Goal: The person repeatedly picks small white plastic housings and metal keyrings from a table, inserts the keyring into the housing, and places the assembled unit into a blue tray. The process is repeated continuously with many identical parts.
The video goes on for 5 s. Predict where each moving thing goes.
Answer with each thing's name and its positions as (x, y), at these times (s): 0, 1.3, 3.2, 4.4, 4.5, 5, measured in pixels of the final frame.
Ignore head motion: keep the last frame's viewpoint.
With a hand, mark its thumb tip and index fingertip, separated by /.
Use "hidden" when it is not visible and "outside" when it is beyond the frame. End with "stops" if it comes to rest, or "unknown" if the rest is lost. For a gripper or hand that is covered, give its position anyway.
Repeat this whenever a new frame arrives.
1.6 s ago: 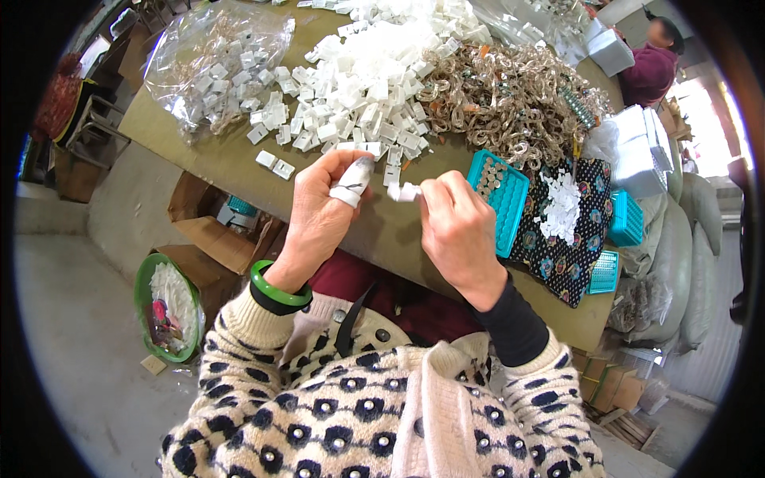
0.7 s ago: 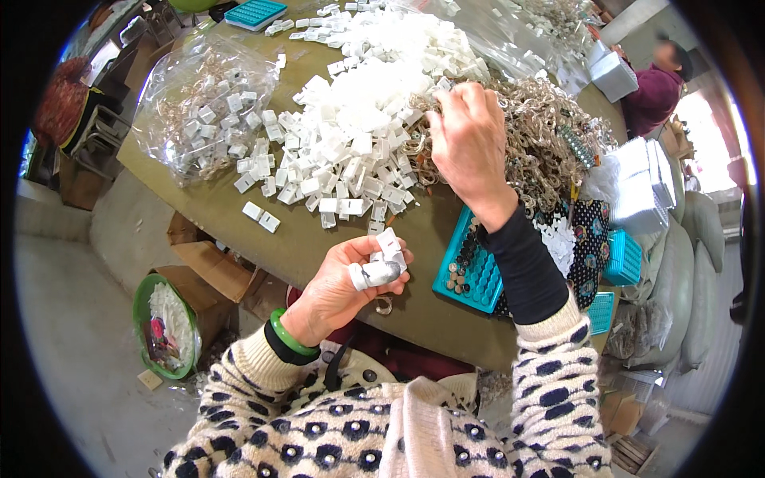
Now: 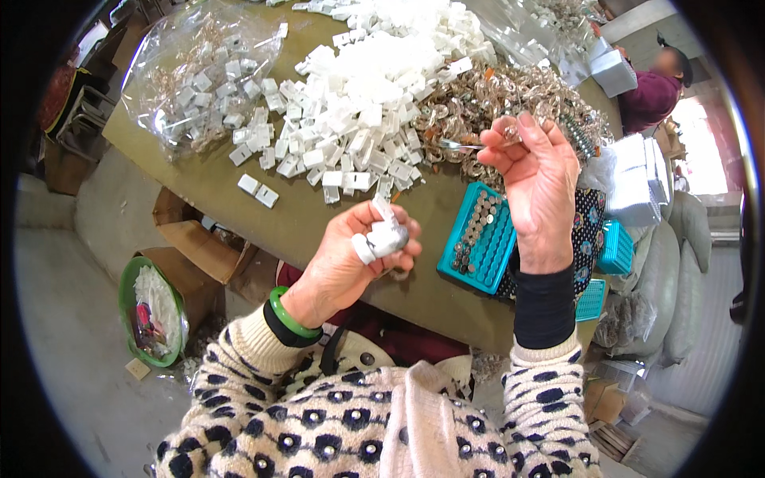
white hinged plastic housing: (386, 215) (429, 253) (413, 255) (432, 257) (439, 262) (453, 264)
coiled wire with metal contact: (507, 135) (478, 311) (499, 289) (490, 306) (492, 305) (501, 300)
left hand: (393, 224)/(403, 214) (445, 276)/(437, 253) (419, 264)/(428, 263) (436, 282)/(443, 253) (437, 280)/(445, 252) (438, 285)/(444, 259)
right hand: (528, 115)/(523, 122) (455, 283)/(462, 281) (458, 282)/(462, 271) (463, 286)/(465, 282) (466, 287)/(467, 281) (472, 290)/(472, 287)

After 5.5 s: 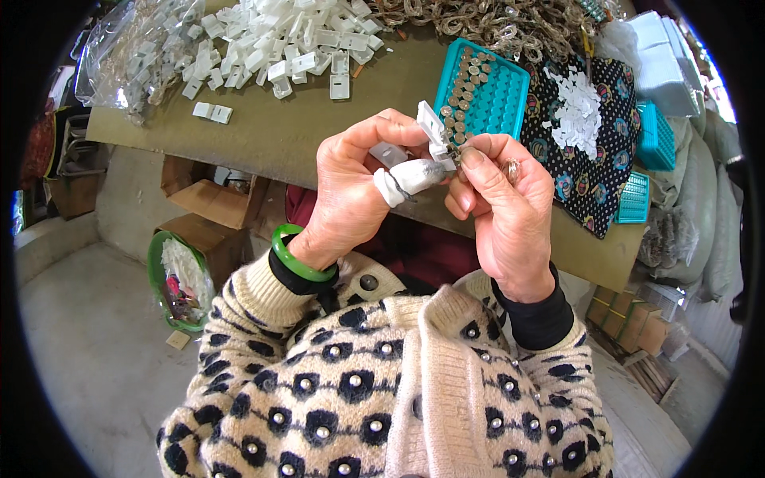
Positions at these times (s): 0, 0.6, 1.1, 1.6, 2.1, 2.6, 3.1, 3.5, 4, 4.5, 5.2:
white hinged plastic housing: (436, 137) (420, 129) (425, 141) (436, 141) (423, 129) (416, 148) (396, 125) (397, 126) (388, 117) (402, 122) (397, 131)
coiled wire with metal contact: (510, 172) (495, 176) (493, 161) (497, 160) (493, 189) (459, 220) (490, 180) (464, 223) (468, 220) hidden hidden
left hand: (436, 173)/(427, 140) (424, 166)/(413, 137) (415, 172)/(408, 143) (427, 175)/(425, 145) (425, 163)/(417, 133) (424, 156)/(414, 138) (383, 134)/(405, 115) (395, 140)/(402, 115) (385, 126)/(395, 106) (405, 136)/(403, 114) (389, 141)/(402, 124)
right hand: (472, 152)/(466, 150) (445, 151)/(444, 150) (452, 157)/(442, 158) (460, 156)/(454, 159) (447, 166)/(445, 157) (449, 158)/(449, 154) (441, 169)/(447, 162) (433, 168)/(443, 167) (438, 198)/(450, 197) (424, 177)/(441, 161) (429, 158)/(437, 161)

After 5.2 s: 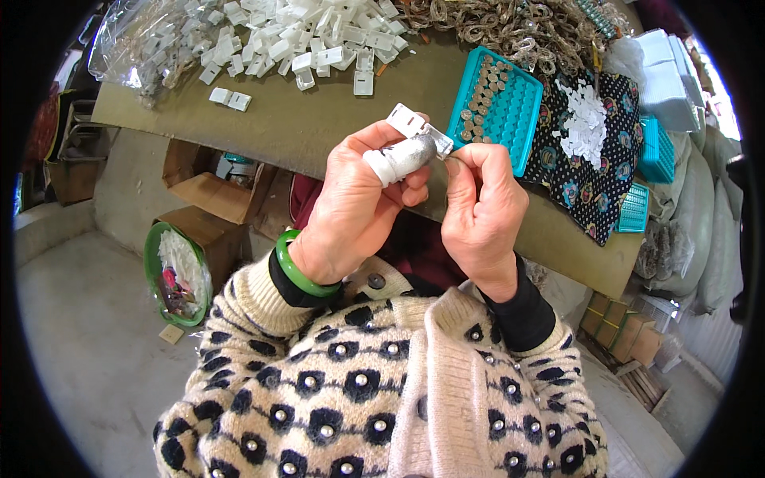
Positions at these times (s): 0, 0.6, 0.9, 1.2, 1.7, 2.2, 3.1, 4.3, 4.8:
white hinged plastic housing: (421, 130) (417, 131) (428, 140) (427, 149) (438, 147) (442, 141) (449, 139) (461, 138) (432, 122)
closed white plastic housing: hidden hidden hidden hidden hidden hidden (406, 157) (419, 156) (400, 135)
coiled wire with metal contact: hidden (446, 196) (421, 217) (423, 229) (418, 227) (415, 225) (411, 223) hidden (439, 213)
silver button battery: hidden (488, 142) (481, 143) (467, 136) hidden hidden (451, 157) (458, 154) (453, 140)
left hand: (414, 139)/(425, 123) (406, 139)/(418, 130) (422, 155)/(435, 139) (425, 162)/(430, 158) (439, 157)/(440, 149) (438, 160)/(447, 141) (448, 168)/(450, 139) (458, 162)/(457, 137) (425, 134)/(429, 126)
right hand: (449, 159)/(457, 162) (486, 165)/(491, 161) (487, 147)/(497, 139) (485, 152)/(486, 144) (472, 156)/(475, 146) (471, 151)/(477, 145) (466, 162)/(467, 154) (468, 160)/(473, 148) (479, 140)/(485, 127)

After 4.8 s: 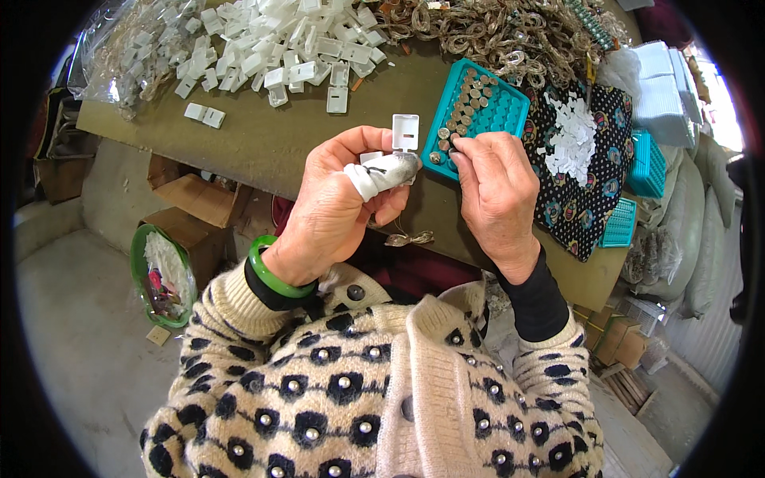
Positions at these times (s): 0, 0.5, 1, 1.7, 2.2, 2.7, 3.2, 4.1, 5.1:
white hinged plastic housing: (405, 143) (419, 136) (422, 137) (436, 150) (441, 160) (441, 173) (438, 177) (446, 206) (438, 185)
closed white plastic housing: (371, 158) hidden hidden (388, 171) (387, 181) (381, 189) hidden hidden hidden
coiled wire with metal contact: (409, 239) (406, 229) (409, 225) (428, 226) (417, 239) (414, 244) (411, 249) (415, 280) (427, 261)
silver button battery: (426, 163) (420, 149) (424, 151) hidden hidden hidden (433, 185) hidden hidden
silver button battery: (453, 141) (454, 148) (459, 156) (441, 170) (443, 187) (437, 192) (430, 198) hidden hidden
left hand: (396, 157)/(402, 147) (394, 148)/(418, 127) (392, 147)/(414, 128) (413, 172)/(428, 148) (415, 181)/(430, 158) (411, 193)/(429, 177) (405, 187)/(419, 167) (430, 193)/(424, 197) (403, 178)/(433, 157)
right hand: (457, 158)/(463, 146) (457, 162)/(464, 153) (459, 162)/(470, 156) (451, 170)/(455, 161) (451, 179)/(459, 172) (443, 184)/(448, 142) (454, 173)/(460, 145) (428, 206)/(446, 181) (512, 173)/(513, 171)

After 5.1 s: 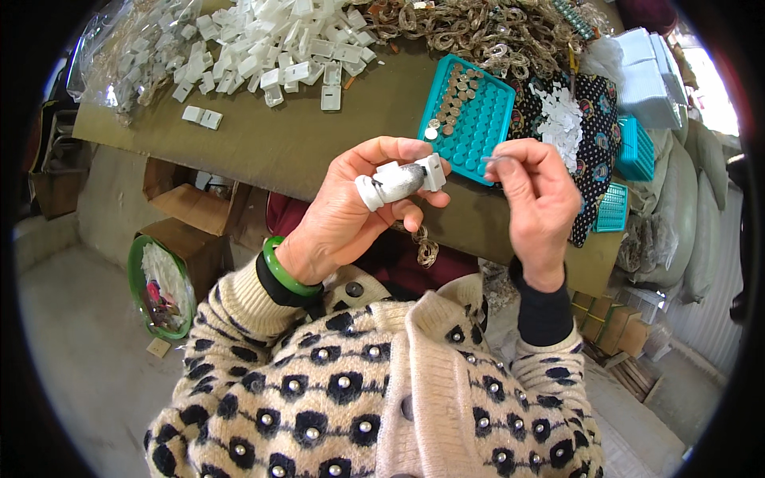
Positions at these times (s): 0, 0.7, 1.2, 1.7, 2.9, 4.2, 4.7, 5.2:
white hinged plastic housing: (432, 172) (422, 184) (425, 185) (405, 175) (384, 181) (349, 170) (368, 224) (331, 197)
coiled wire with metal contact: (426, 246) (429, 229) (436, 218) (443, 220) (434, 194) hidden (425, 238) (378, 209)
coiled wire with metal contact: hidden hidden hidden hidden (533, 42) (471, 166) (461, 189) (420, 175)
coiled wire with metal contact: hidden hidden hidden hidden (460, 62) (417, 93) stops
small white plastic tab: (489, 160) (432, 176) (432, 176) hidden hidden hidden hidden hidden
left hand: (398, 165)/(425, 146) (401, 168)/(420, 159) (411, 170)/(422, 163) (400, 157)/(411, 152) (393, 156)/(412, 140) (399, 163)/(404, 142) (374, 180)/(395, 186) (342, 145)/(354, 155)
right hand: (502, 159)/(503, 158) (438, 176)/(443, 173) (448, 177)/(450, 170) (521, 43)/(527, 41) (548, 24)/(551, 30) (430, 162)/(429, 151) (424, 190)/(428, 186) (387, 166)/(382, 153)

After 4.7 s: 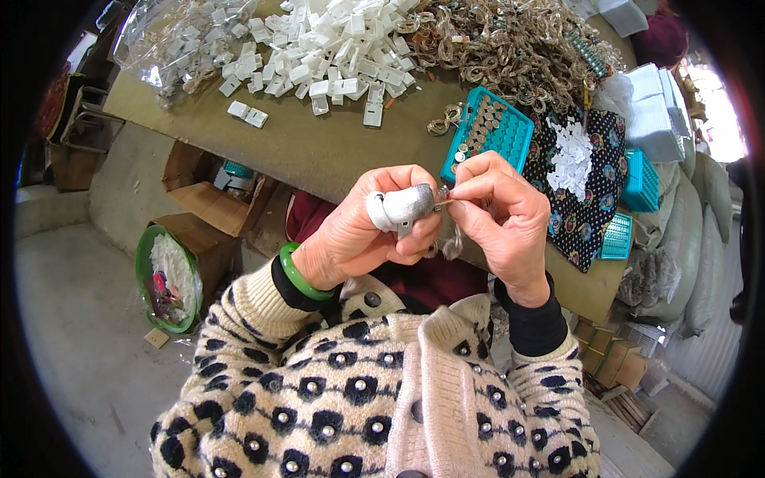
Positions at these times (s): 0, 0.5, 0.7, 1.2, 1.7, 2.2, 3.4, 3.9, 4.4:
white hinged plastic housing: (404, 227) (370, 202) hidden hidden hidden hidden (408, 161) (410, 159) (389, 157)
white hinged plastic housing: (374, 108) (374, 108) (374, 108) (386, 131) (397, 153) (414, 139) (446, 143) (445, 137) (435, 135)
coiled wire with metal contact: (453, 244) (411, 216) (295, 136) (294, 109) (327, 124) hidden hidden hidden hidden
coiled wire with metal contact: (484, 206) (450, 190) (454, 173) (459, 188) (466, 183) (474, 178) (495, 219) (495, 188) (478, 195)
left hand: (414, 189)/(430, 197) (386, 156)/(393, 167) (382, 136)/(373, 130) (352, 119)/(361, 106) (388, 161)/(398, 141) (418, 149)/(423, 119) (434, 174)/(434, 148) (441, 171)/(438, 145) (427, 159)/(425, 140)
right hand: (452, 205)/(456, 201) (421, 180)/(419, 167) (420, 169)/(418, 161) (433, 185)/(430, 179) (423, 164)/(427, 157) (445, 160)/(449, 153) (476, 169)/(474, 169) (464, 174)/(463, 168) (456, 175)/(458, 167)

